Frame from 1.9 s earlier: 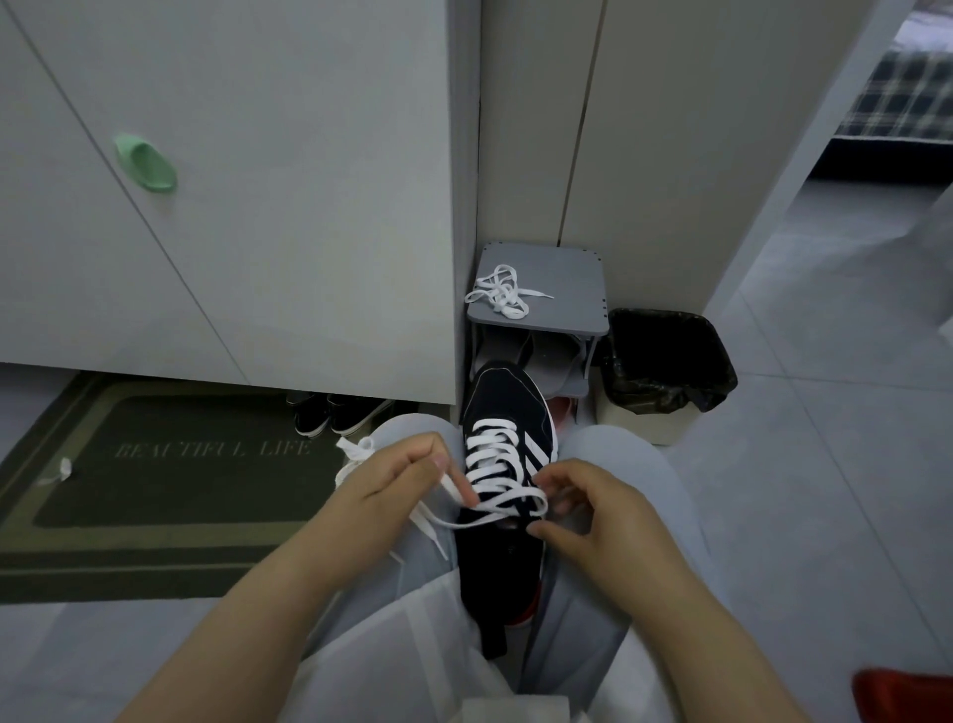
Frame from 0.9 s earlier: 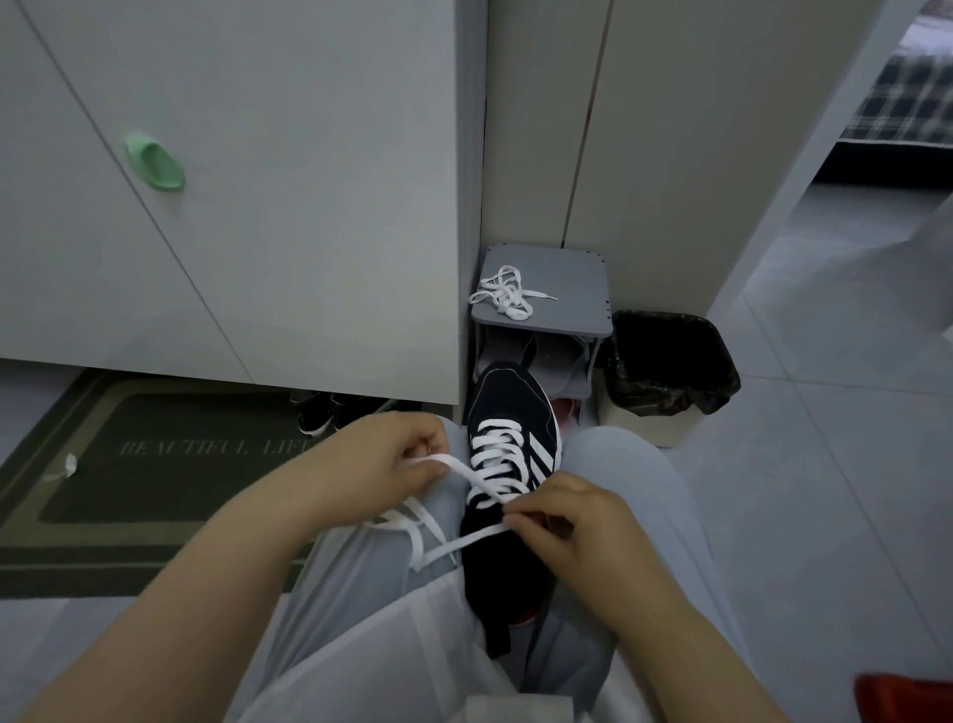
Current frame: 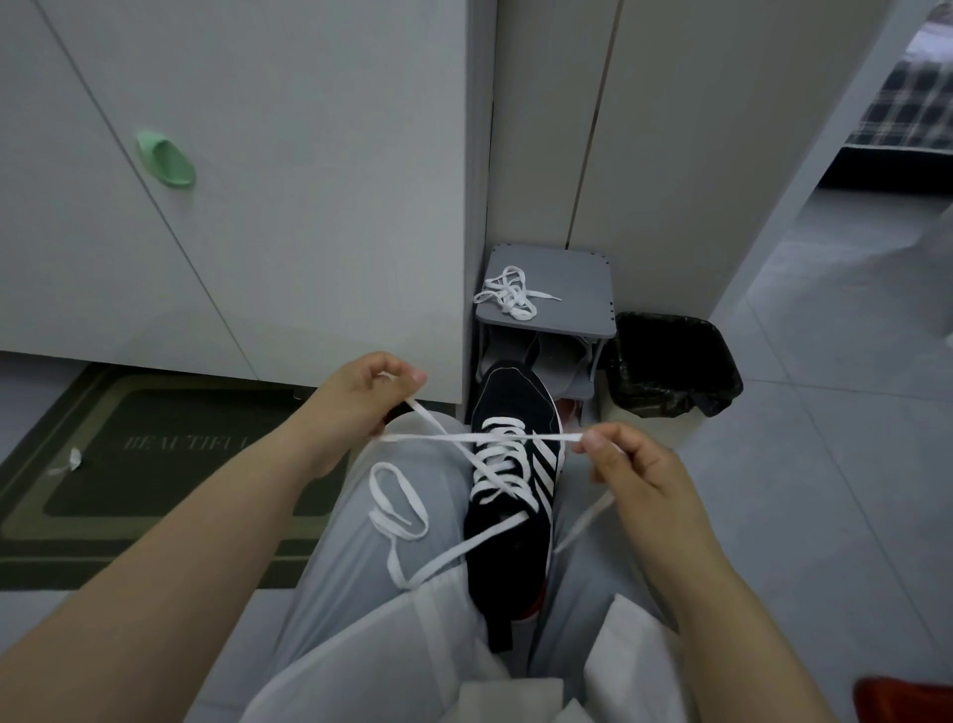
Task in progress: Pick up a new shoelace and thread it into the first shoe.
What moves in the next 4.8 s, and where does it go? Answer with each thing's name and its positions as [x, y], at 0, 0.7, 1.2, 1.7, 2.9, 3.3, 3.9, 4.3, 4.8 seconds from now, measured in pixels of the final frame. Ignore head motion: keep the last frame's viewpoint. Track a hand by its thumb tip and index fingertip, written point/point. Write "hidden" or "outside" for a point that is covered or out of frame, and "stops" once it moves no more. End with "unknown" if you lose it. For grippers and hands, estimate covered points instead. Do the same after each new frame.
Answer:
left hand: [427, 373]/[425, 387] [500, 454]/[511, 453] [503, 506]/[508, 484] [450, 522]/[457, 521] [466, 518]/[463, 530] [470, 527]/[471, 525] [462, 448]/[457, 447] [425, 433]/[431, 440] [451, 473]/[447, 477]
right hand: [586, 431]/[567, 448] [537, 466]/[523, 464] [481, 500]/[481, 503] [463, 499]/[469, 509] [471, 511]/[472, 538] [488, 521]/[465, 511] [671, 421]/[666, 421] [511, 521]/[539, 515] [667, 420]/[676, 461]

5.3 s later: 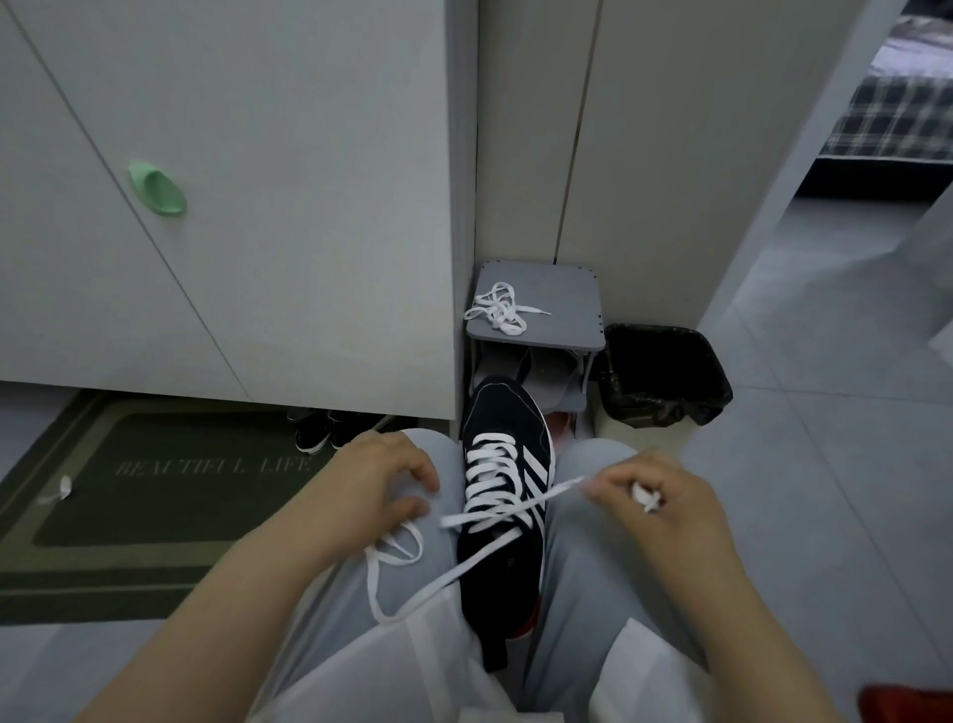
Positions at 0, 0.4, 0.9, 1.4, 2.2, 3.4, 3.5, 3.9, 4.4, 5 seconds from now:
left hand: [438, 497]/[448, 479] [402, 611]/[422, 498] [450, 525]/[454, 498] [474, 549]/[493, 539] [503, 570]/[494, 529] [483, 595]/[467, 595] [482, 601]/[468, 602] [476, 540]/[469, 526] [478, 440]/[477, 445] [473, 438]/[464, 444]
right hand: [583, 480]/[587, 497] [633, 452]/[645, 474] [537, 506]/[534, 468] [566, 538]/[538, 534] [472, 567]/[492, 557] [489, 591]/[484, 589] [489, 586]/[489, 575] [490, 599]/[501, 590] [517, 467]/[516, 473] [510, 451]/[515, 459]

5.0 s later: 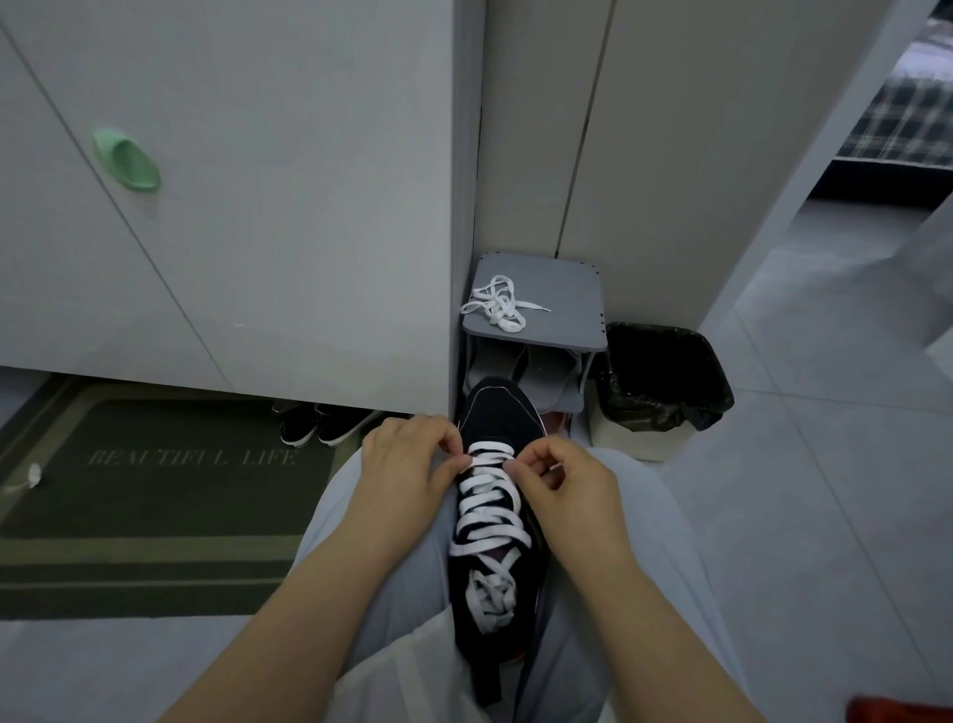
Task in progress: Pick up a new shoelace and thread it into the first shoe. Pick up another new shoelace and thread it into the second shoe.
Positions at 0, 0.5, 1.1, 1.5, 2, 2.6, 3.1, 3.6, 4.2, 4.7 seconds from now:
black sneaker with white stripes: [497, 525] [497, 525] [497, 525] [497, 525] [497, 525] [497, 525] [501, 525] [509, 529] [569, 508] [556, 529]
white flat shoelace: [490, 528] [491, 531] [489, 533] [489, 533] [491, 535] [489, 532] [488, 528] [500, 524] [571, 494] [556, 521]
black sneaker with white stripes: hidden hidden hidden hidden hidden hidden hidden hidden [503, 492] [491, 523]
left hand: [470, 448]/[461, 455] [475, 466]/[457, 477] [476, 490]/[457, 496] [488, 527]/[462, 526] [480, 523]/[463, 522] [471, 538]/[438, 546] [476, 563]/[462, 563] [483, 579]/[475, 571] [493, 495]/[485, 484] [477, 521]/[473, 532]
right hand: [509, 463]/[515, 473] [514, 478]/[519, 489] [507, 489]/[521, 505] [494, 512]/[506, 516] [500, 533]/[520, 532] [510, 526]/[530, 542] [512, 600]/[513, 585] [526, 530]/[535, 472] [588, 511]/[584, 509] [590, 465]/[587, 474]

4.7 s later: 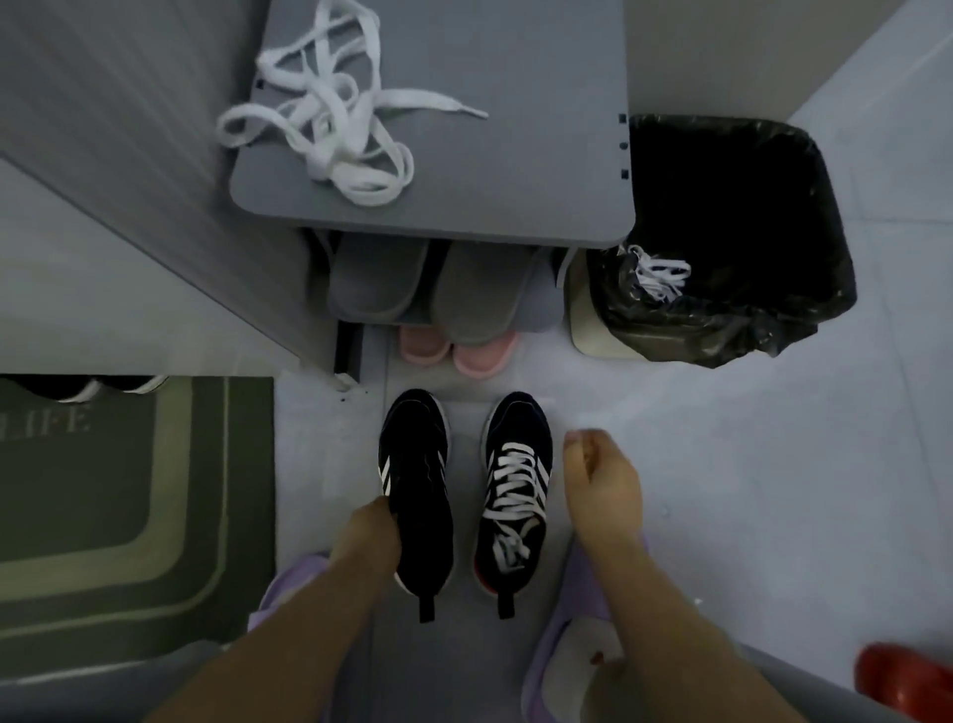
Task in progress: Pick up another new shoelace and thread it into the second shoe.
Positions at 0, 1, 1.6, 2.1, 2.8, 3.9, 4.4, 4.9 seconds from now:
black sneaker with white stripes: [417, 496] outside hidden hidden hidden hidden hidden hidden
left hand: [391, 511]/[388, 517] outside unknown

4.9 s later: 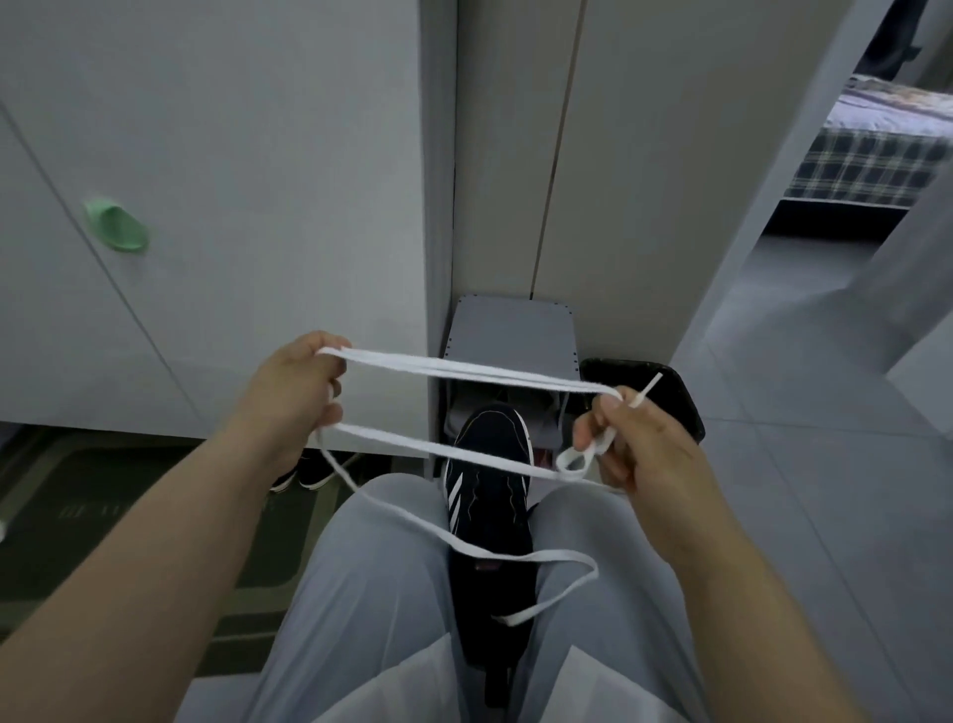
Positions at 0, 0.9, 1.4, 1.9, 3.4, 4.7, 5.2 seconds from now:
white flat shoelace: [469, 425] [548, 515] [499, 505] [486, 485] [515, 452] stops
left hand: [336, 356]/[359, 357] [462, 473]/[484, 448] [520, 652]/[561, 624] [437, 418]/[462, 429] [481, 476]/[479, 484] [479, 459]/[483, 455] [495, 497]/[482, 476]
right hand: [603, 400]/[595, 426] [705, 514]/[663, 515] [594, 569]/[589, 570] [503, 511]/[515, 498] [531, 451]/[522, 446] [515, 458]/[502, 453] [506, 483]/[508, 470]

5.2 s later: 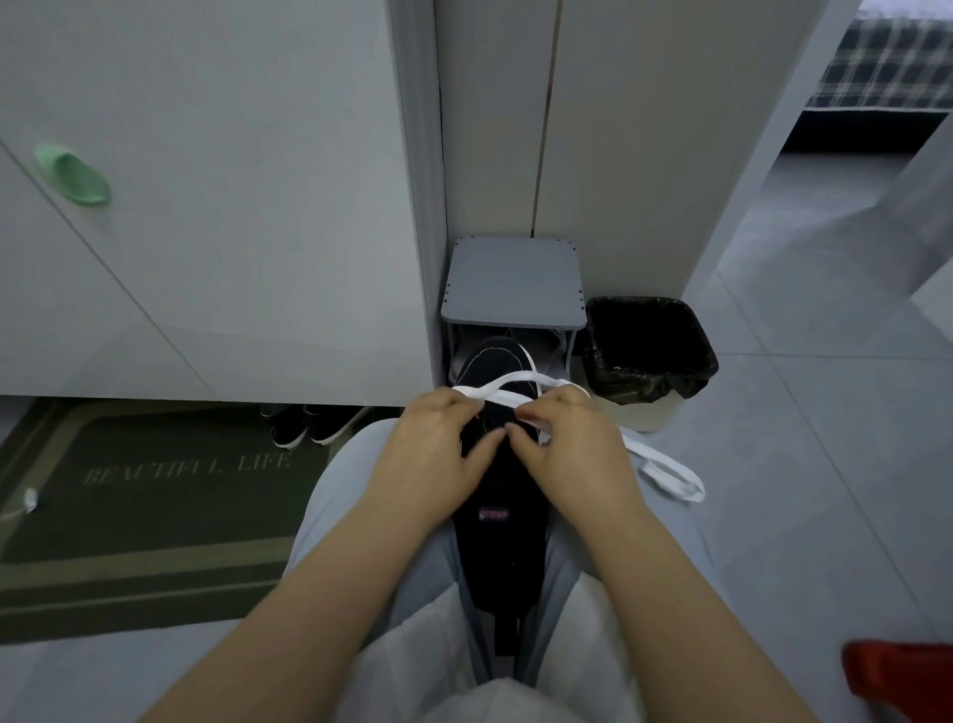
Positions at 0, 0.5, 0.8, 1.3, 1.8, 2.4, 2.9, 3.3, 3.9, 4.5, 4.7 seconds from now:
left hand: [497, 437]/[483, 418] [476, 422]/[481, 404] [472, 421]/[487, 399] [469, 427]/[491, 418] [479, 427]/[498, 421] [494, 423]/[506, 423] [504, 424]/[501, 424] [501, 419]/[505, 423] [506, 430]/[518, 414] [504, 428]/[514, 422] [500, 415]/[511, 417]
right hand: [508, 423]/[510, 411] [541, 434]/[529, 415] [548, 437]/[526, 393] [532, 427]/[508, 420] [527, 420]/[509, 416] [525, 415]/[517, 414] [493, 442]/[503, 440] [507, 432]/[515, 393] [511, 430]/[515, 390] [509, 430]/[510, 400] [496, 448]/[501, 382]

